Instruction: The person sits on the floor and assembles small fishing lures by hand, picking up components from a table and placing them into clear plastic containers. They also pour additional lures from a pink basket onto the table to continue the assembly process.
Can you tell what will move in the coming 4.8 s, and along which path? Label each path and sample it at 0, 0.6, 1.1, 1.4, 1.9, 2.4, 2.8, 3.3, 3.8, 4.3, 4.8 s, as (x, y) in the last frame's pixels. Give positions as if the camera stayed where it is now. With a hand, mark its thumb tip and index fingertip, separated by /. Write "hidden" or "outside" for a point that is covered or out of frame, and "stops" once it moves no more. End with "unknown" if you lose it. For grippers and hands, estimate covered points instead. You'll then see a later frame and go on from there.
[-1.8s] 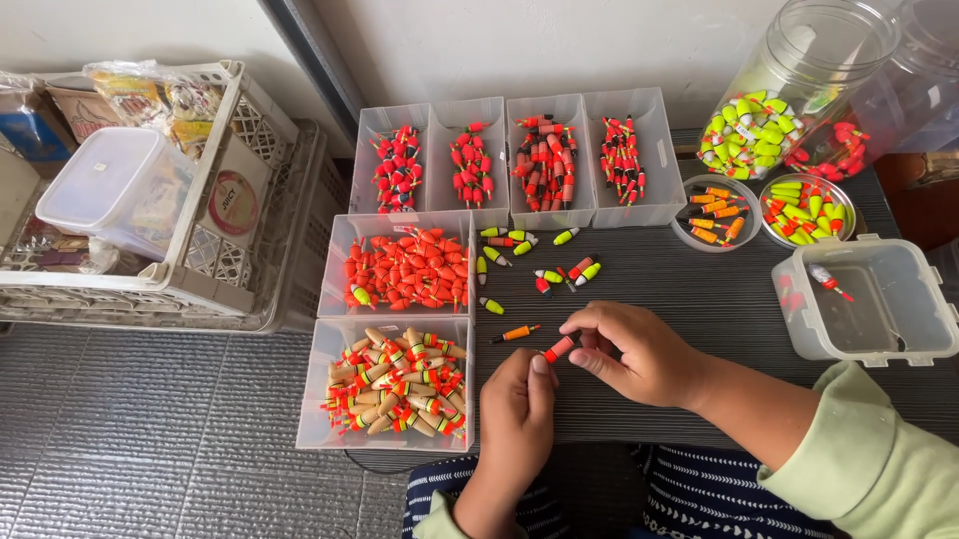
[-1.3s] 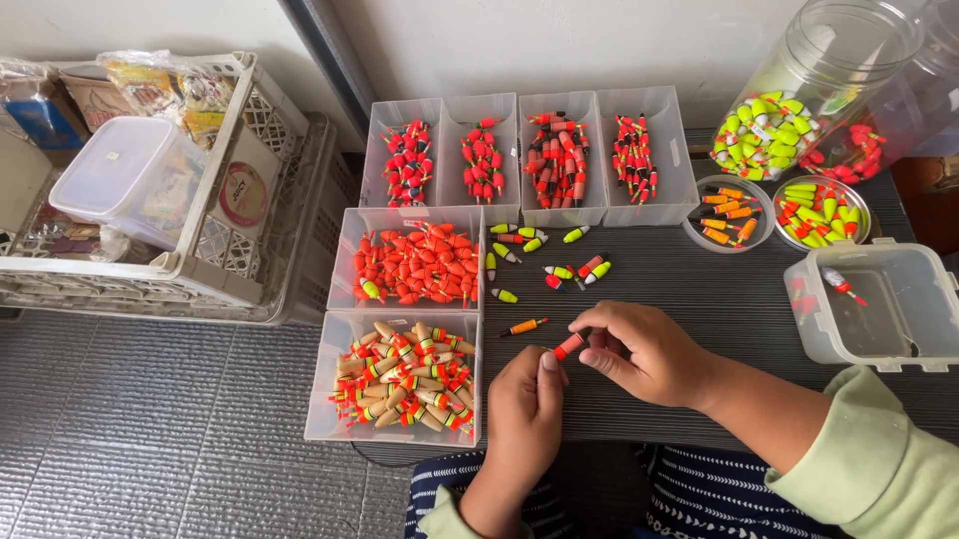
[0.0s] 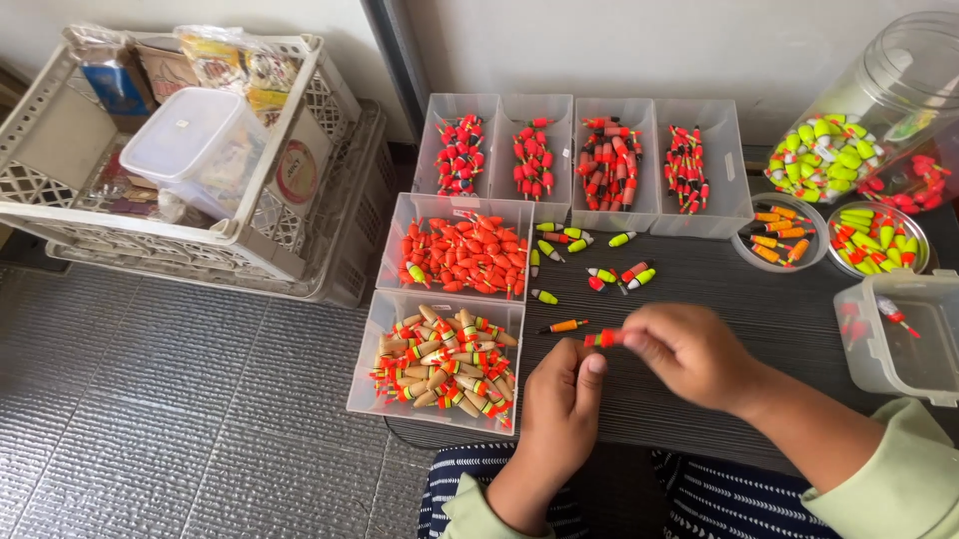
slim red and black float: (556, 237) (589, 290) (623, 343) (646, 380) (642, 368) (641, 369) (641, 364) (646, 308) hidden hidden hidden
orange float with black tip: (563, 326) (563, 326) (563, 326) (563, 326) (563, 326) (563, 326) (563, 326) (563, 326) (561, 323) (621, 363) (624, 355)
left hand: (597, 357)/(595, 374) (601, 360)/(598, 368) (610, 378)/(607, 393) (639, 392)/(637, 383) (633, 380)/(626, 371) (634, 378)/(634, 367) (628, 374)/(629, 368) (609, 365)/(599, 367) (612, 379)/(600, 395) (600, 360)/(602, 370) (593, 354)/(603, 380)
right hand: (628, 342)/(624, 340) (556, 252)/(563, 239) (627, 394)/(621, 378) (659, 367)/(645, 352) (653, 358)/(641, 346) (653, 359)/(641, 348) (654, 351)/(639, 342) (664, 285)/(645, 287) (581, 330)/(582, 314) (639, 363)/(640, 357) (648, 354)/(643, 359)

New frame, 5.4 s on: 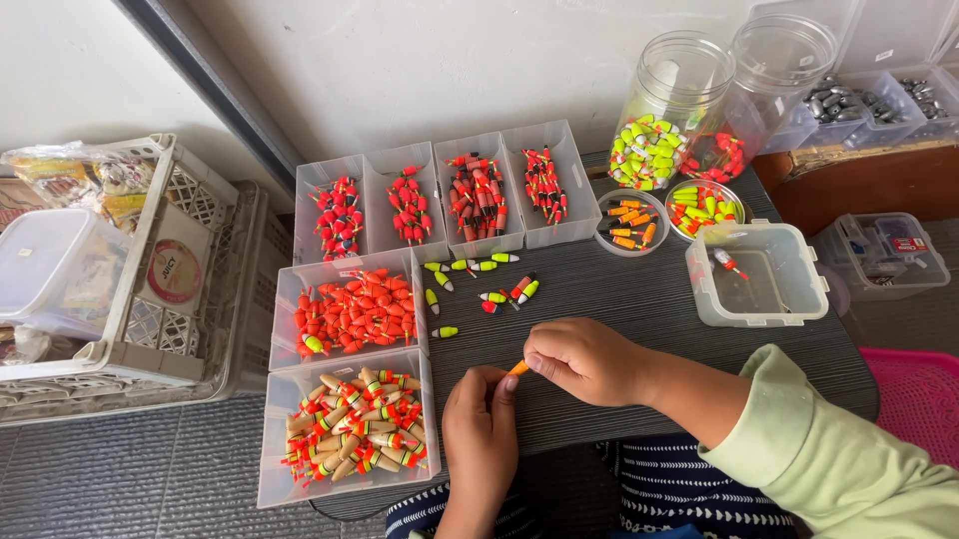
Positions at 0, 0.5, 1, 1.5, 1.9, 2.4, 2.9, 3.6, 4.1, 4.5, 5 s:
small round red float: (489, 307) (489, 307) (489, 307) (489, 307) (489, 307) (489, 307) (469, 337) (492, 368) (499, 369) stops
left hand: (507, 379)/(507, 384) (516, 380)/(508, 368) (511, 377)/(502, 358) (509, 377)/(504, 367) (507, 380)/(508, 382) (508, 383)/(511, 382) (482, 379)/(461, 351) (501, 376)/(489, 357) (504, 377)/(494, 367) (495, 377)/(492, 369) (507, 375)/(493, 365)
right hand: (529, 361)/(544, 370) (530, 357)/(543, 363) (639, 221)/(657, 221) (472, 273)/(477, 279) (468, 270)/(476, 274) (498, 295)/(493, 282) (474, 346)/(465, 333) (505, 356)/(498, 353) (502, 358)/(501, 355) (502, 356)/(498, 359) (505, 356)/(509, 362)

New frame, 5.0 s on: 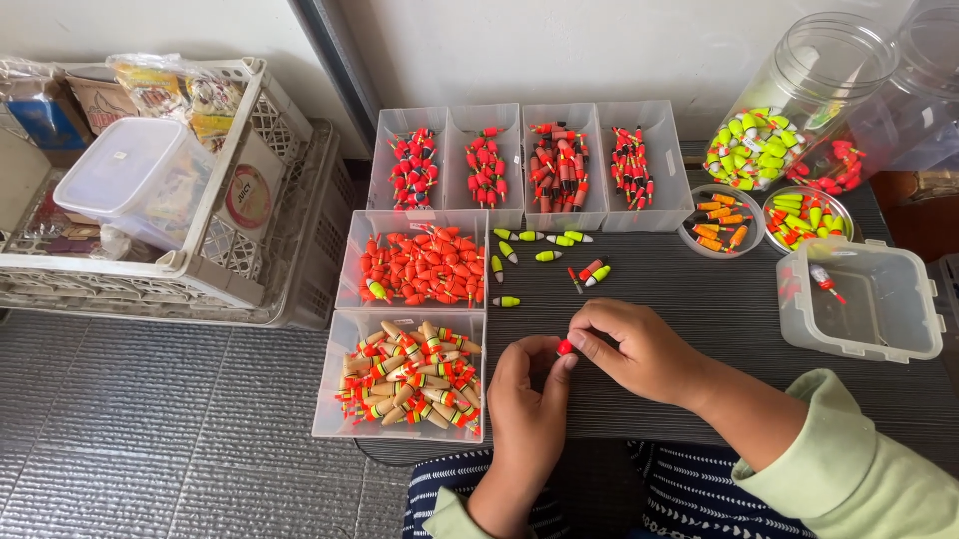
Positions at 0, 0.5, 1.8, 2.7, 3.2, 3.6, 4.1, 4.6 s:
pink plastic basket: outside outside outside outside outside outside outside (793, 376)
bunch of mixed colorful floats: hidden hidden hidden (888, 509) (880, 495) outside (884, 206) (631, 282)
left hand: (570, 358)/(556, 345) (565, 356)/(559, 350) (567, 364)/(565, 356) (566, 348)/(561, 338) (574, 355)/(569, 345) (596, 367)/(580, 338) (574, 317)/(515, 296) (572, 287)/(514, 271)
right hand: (572, 339)/(575, 345) (571, 339)/(579, 356) (535, 232)/(529, 219) (863, 495)/(863, 434) outside outside outside (759, 353)/(782, 280)

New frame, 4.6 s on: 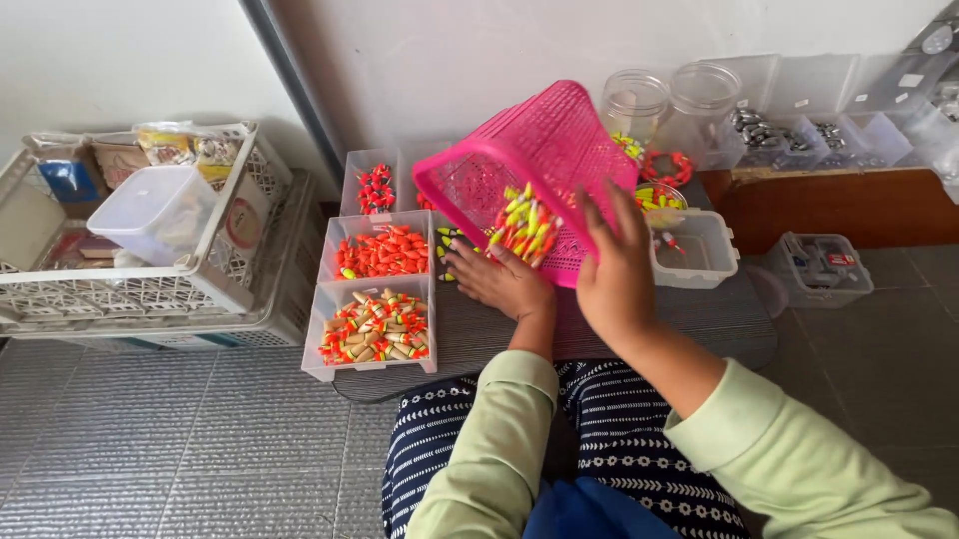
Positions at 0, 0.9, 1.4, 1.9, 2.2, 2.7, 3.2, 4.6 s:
pink plastic basket: (532, 183) (480, 222) (685, 149) outside (954, 390) (892, 381) stops
bunch of mixed colorful floats: (524, 228) (521, 243) (519, 250) (498, 257) (484, 254) (488, 254) (498, 263) (498, 263)
orange-red oval float: hidden hidden (523, 301) (523, 301) (523, 301) (523, 301) (523, 301) (499, 281)
left hand: (494, 246)/(454, 242) (546, 269)/(519, 254) (478, 257)/(445, 247) (608, 302)/(620, 277) (563, 263)/(565, 239) (566, 245)/(562, 232) (508, 281)/(517, 261) (499, 283)/(504, 303)
right hand: (599, 254)/(580, 190) (526, 307)/(525, 293) (687, 239)/(753, 214) outside (947, 448)/(935, 439) (738, 422)/(740, 419) (718, 406)/(714, 383) (515, 291)/(518, 296)

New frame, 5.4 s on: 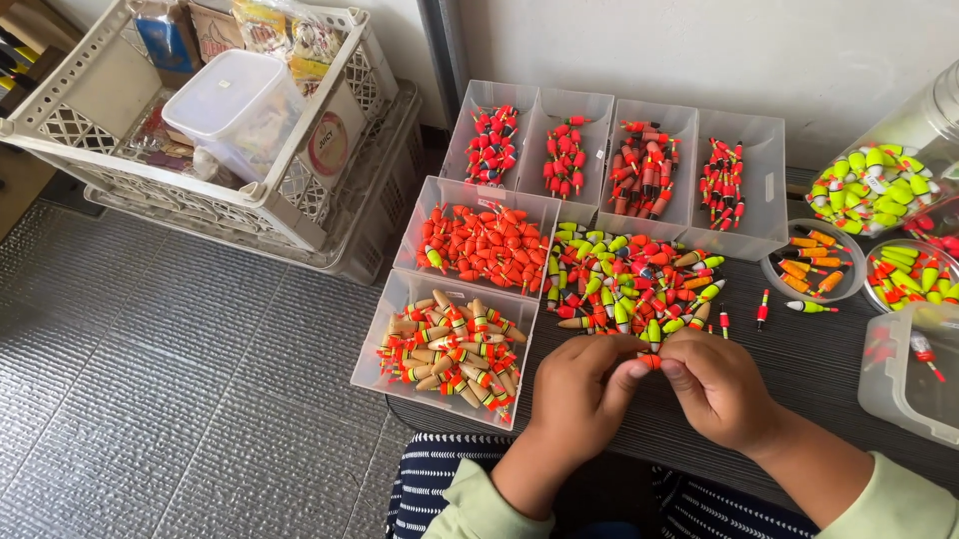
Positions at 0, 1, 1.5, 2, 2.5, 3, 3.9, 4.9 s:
left hand: (646, 364)/(642, 348) (634, 358)/(631, 362) (603, 348)/(595, 362) (610, 370)/(612, 366) (608, 349)/(615, 353) (602, 348)/(611, 365) (602, 340)/(611, 341) (611, 341)/(607, 352)
right hand: (669, 363)/(663, 369) (654, 358)/(650, 360) (552, 228)/(542, 216) (597, 317)/(604, 301) (633, 358)/(626, 356) (644, 357)/(638, 364) (640, 345)/(629, 353) (636, 349)/(629, 356)

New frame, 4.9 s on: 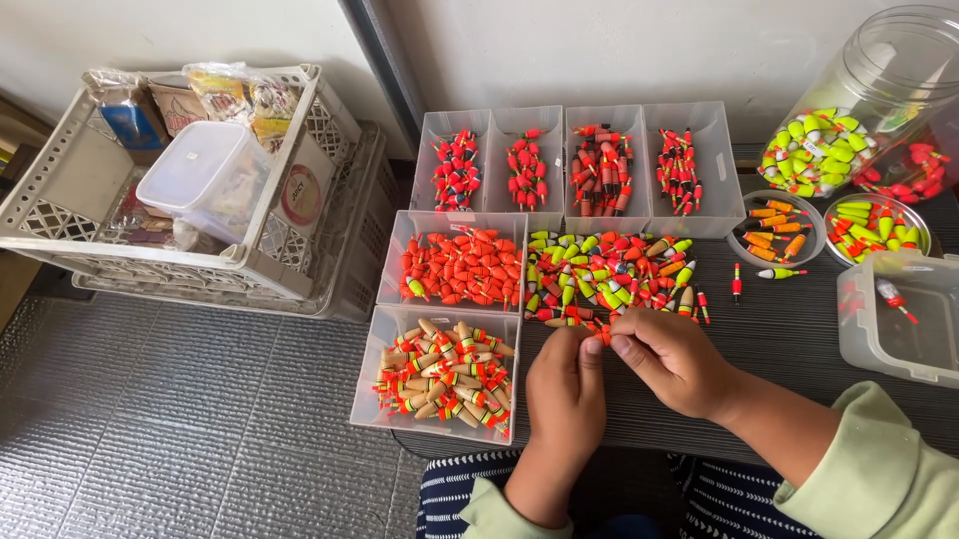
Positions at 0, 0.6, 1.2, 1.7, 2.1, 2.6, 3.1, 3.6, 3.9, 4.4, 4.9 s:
neon yellow and white float: hidden hidden hidden hidden (604, 292) (602, 328) (600, 329) (604, 330) stops
left hand: (593, 339)/(594, 351) (596, 339)/(596, 344) (599, 344)/(591, 330) (608, 366)/(594, 386) (579, 347)/(583, 347) (585, 340)/(589, 349) (589, 342)/(588, 327) (590, 343)/(590, 331) (594, 337)/(586, 317) (593, 342)/(594, 325) (599, 344)/(594, 334)
right hand: (619, 343)/(615, 351) (618, 340)/(616, 349) (614, 337)/(612, 351) (582, 247)/(569, 235) (607, 301)/(608, 284) (620, 325)/(622, 338) (621, 328)/(623, 352) (623, 330)/(629, 355) (627, 322)/(632, 349) stops

